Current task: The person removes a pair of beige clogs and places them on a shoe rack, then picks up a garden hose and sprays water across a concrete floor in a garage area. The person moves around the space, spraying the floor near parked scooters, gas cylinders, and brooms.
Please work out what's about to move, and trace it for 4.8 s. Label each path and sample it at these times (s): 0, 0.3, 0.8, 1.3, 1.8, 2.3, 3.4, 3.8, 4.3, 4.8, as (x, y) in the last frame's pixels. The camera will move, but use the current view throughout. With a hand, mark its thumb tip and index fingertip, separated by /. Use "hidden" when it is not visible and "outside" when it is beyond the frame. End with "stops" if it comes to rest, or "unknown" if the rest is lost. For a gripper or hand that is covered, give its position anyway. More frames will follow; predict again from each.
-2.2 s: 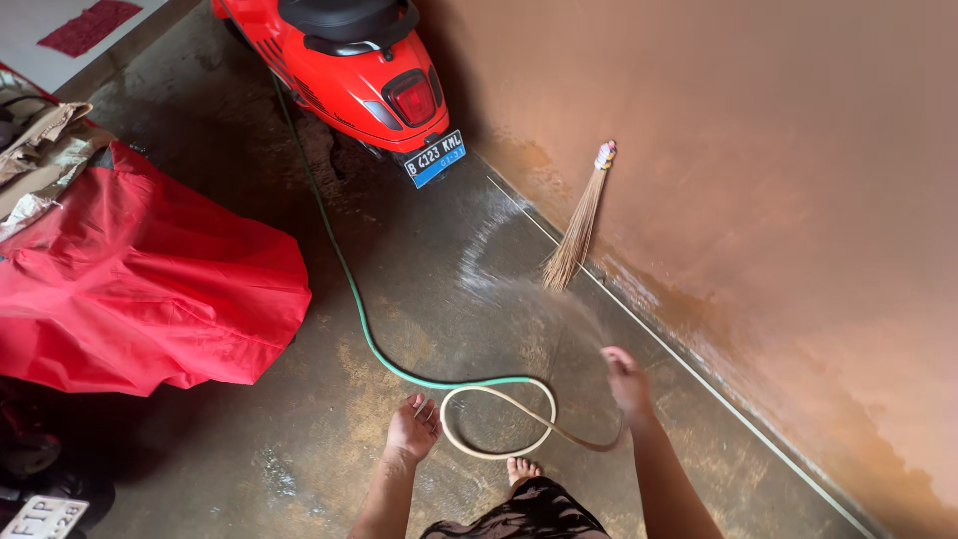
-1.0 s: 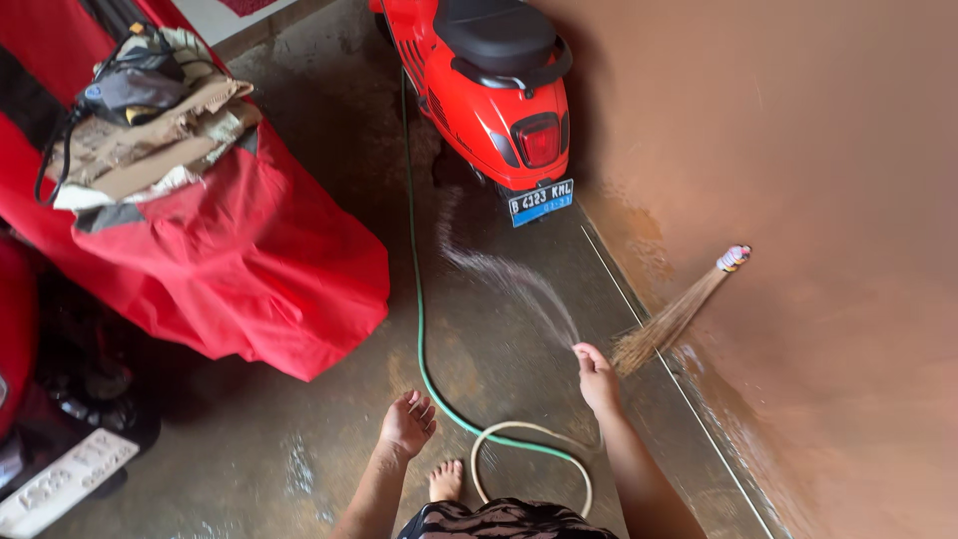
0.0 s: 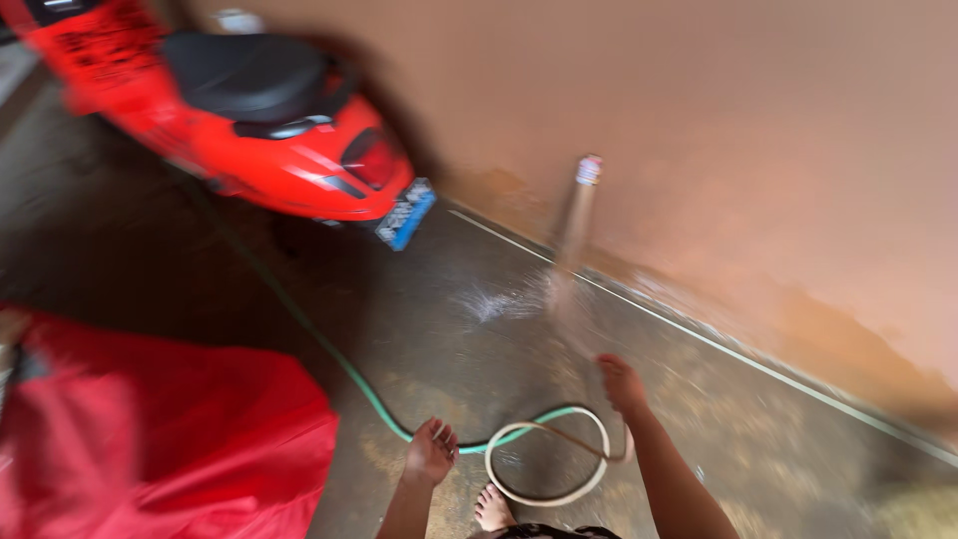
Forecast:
green and beige garden hose: (566, 410) (602, 417) (664, 490) outside (647, 521) (611, 476) (661, 488) (687, 507) (704, 518) (746, 533)
left hand: (434, 415)/(439, 419) (514, 388)/(517, 395) (704, 489)/(698, 509) outside (565, 519)/(568, 523) (490, 440)/(495, 445) (598, 463)/(600, 469) (703, 528)/(703, 534) outside outside
right hand: (602, 360)/(594, 360) (646, 432)/(632, 421) outside outside outside (702, 534)/(690, 518) outside outside outside outside

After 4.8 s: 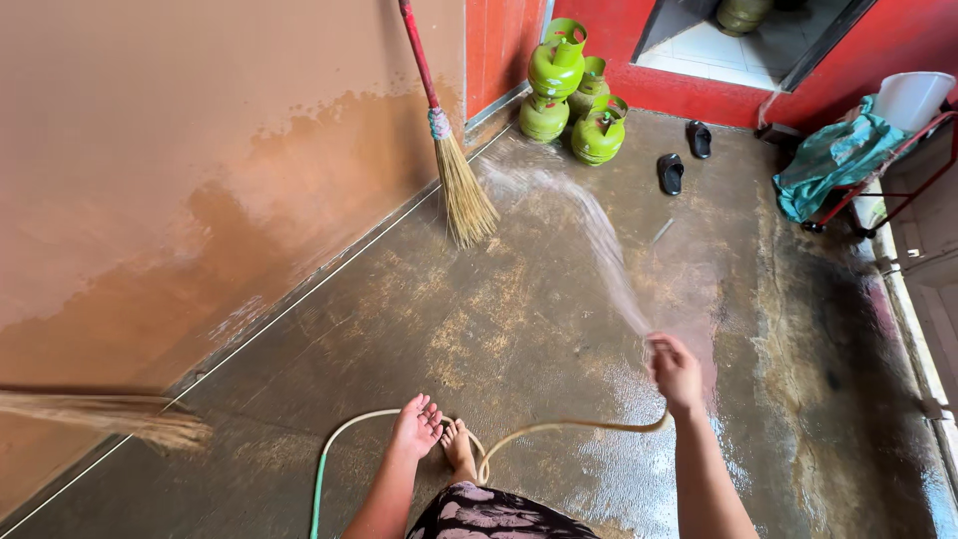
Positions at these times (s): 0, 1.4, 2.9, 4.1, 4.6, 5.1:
green and beige garden hose: (331, 440) (313, 464) (244, 524) (332, 447) (346, 433) (336, 396)
left hand: (421, 388)/(430, 391) (356, 501)/(365, 500) outside (407, 409)/(415, 411) (419, 384)/(427, 387) (399, 336)/(406, 340)
right hand: (661, 346)/(652, 340) (459, 274)/(448, 278) (368, 380)/(358, 382) (565, 310)/(554, 313) (579, 252)/(569, 251) (586, 219)/(578, 218)

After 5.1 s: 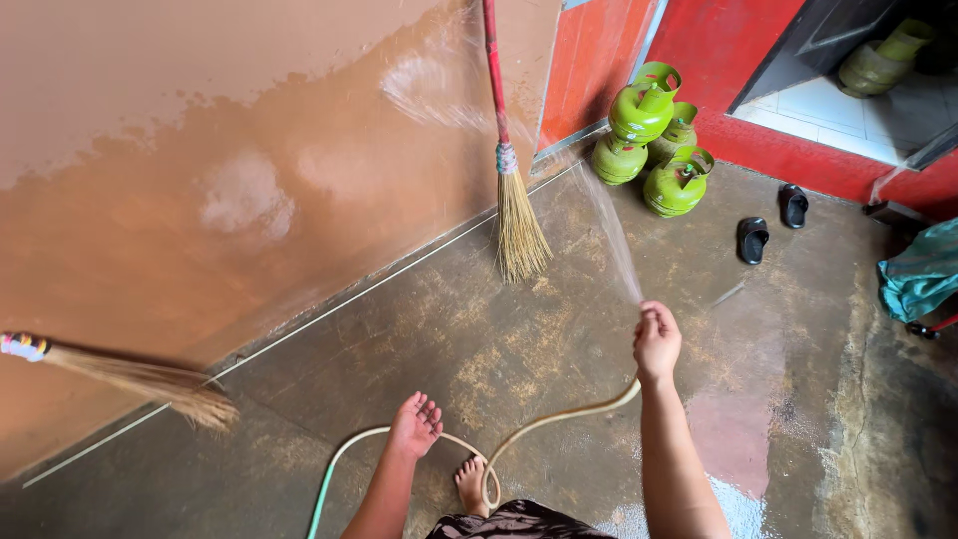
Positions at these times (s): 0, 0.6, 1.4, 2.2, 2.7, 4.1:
green and beige garden hose: (338, 452) (560, 412) (678, 435) (698, 411) (461, 406) (320, 501)
left hand: (419, 389)/(425, 394) (598, 342)/(605, 348) (700, 364)/(699, 379) (626, 277)/(630, 289) (546, 321)/(548, 319) outside
right hand: (641, 312)/(632, 308) (628, 314)/(625, 304) (667, 294)/(664, 298) (703, 349)/(685, 337) (750, 303)/(740, 297) (458, 339)/(451, 336)

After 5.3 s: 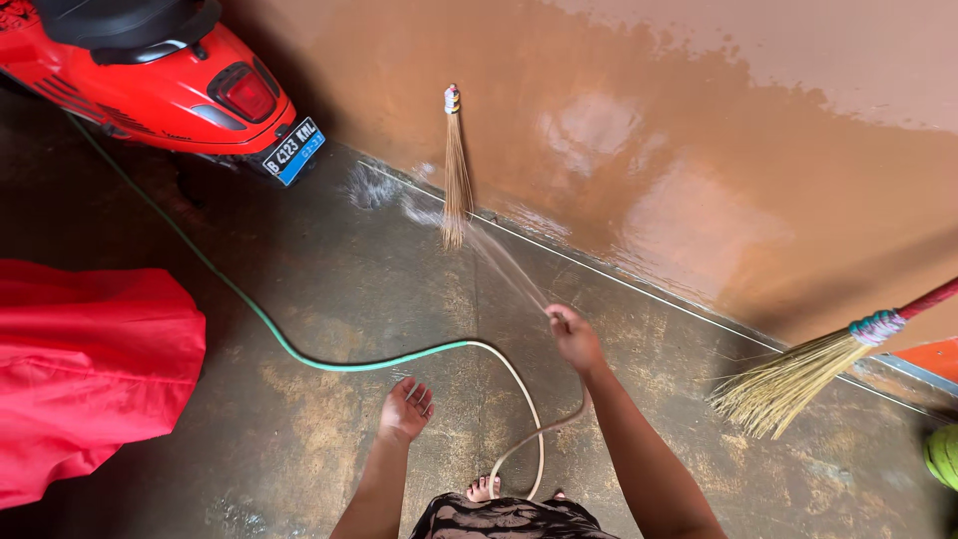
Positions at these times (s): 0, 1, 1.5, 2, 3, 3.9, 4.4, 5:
green and beige garden hose: (467, 343) (528, 377) outside outside outside outside outside outside
left hand: (408, 377)/(413, 377) (584, 406)/(585, 413) outside outside outside outside outside outside
right hand: (550, 321)/(545, 312) outside outside outside outside outside outside outside

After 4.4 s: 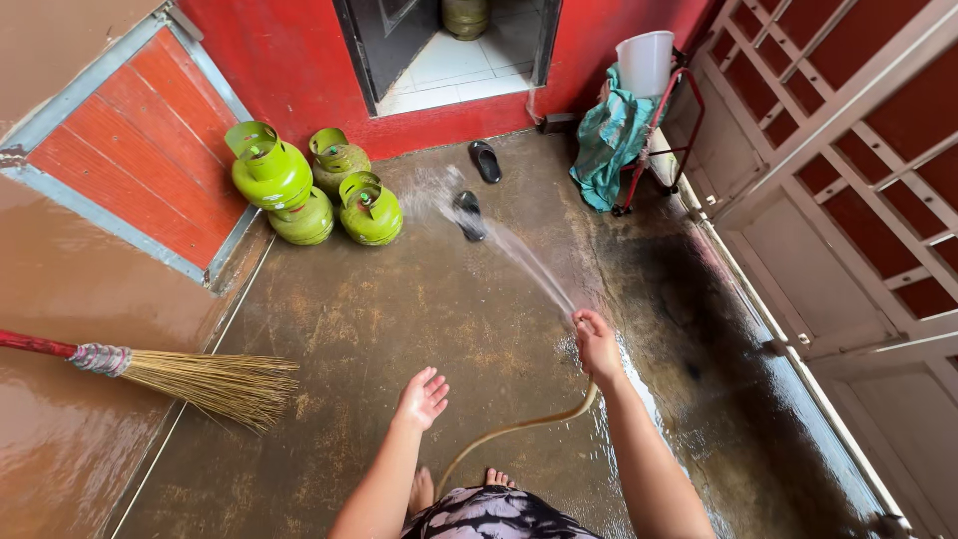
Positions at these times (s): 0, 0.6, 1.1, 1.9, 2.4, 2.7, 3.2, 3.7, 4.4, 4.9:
green and beige garden hose: (516, 427) (482, 390) (472, 394) outside outside outside outside outside outside outside
left hand: (430, 366)/(437, 367) (397, 337)/(406, 339) (406, 312)/(413, 318) (540, 519)/(538, 530) outside outside outside outside outside outside
right hand: (580, 325)/(573, 318) (543, 296)/(537, 288) (554, 330)/(551, 323) outside outside outside outside outside outside outside

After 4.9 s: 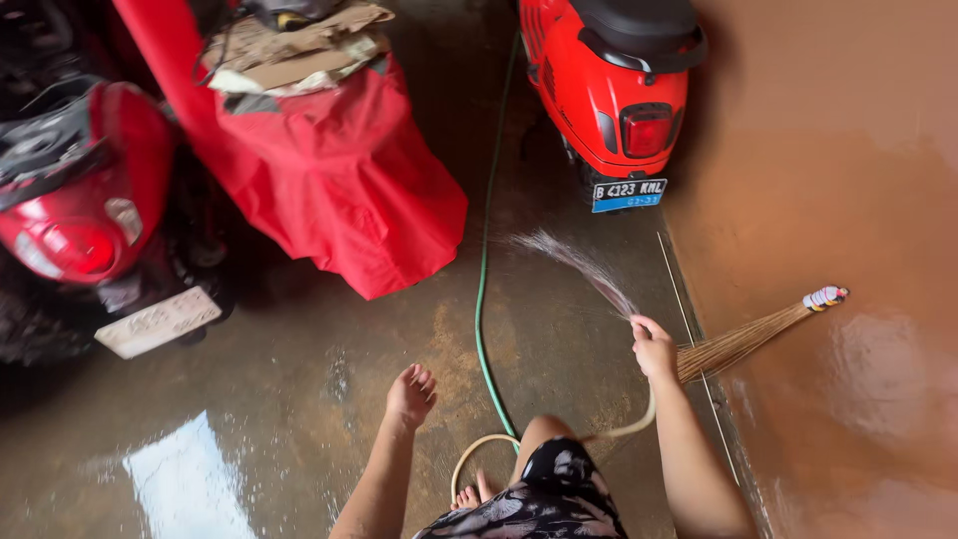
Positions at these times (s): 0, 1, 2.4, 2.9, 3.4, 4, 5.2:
green and beige garden hose: (509, 433) (499, 200) (495, 50) (486, 3) outside outside outside
left hand: (414, 363)/(420, 369) (484, 165)/(489, 168) (471, 31)/(475, 34) outside outside outside outside
right hand: (636, 326)/(633, 319) (594, 137)/(592, 137) (544, 27)/(542, 28) outside outside outside outside

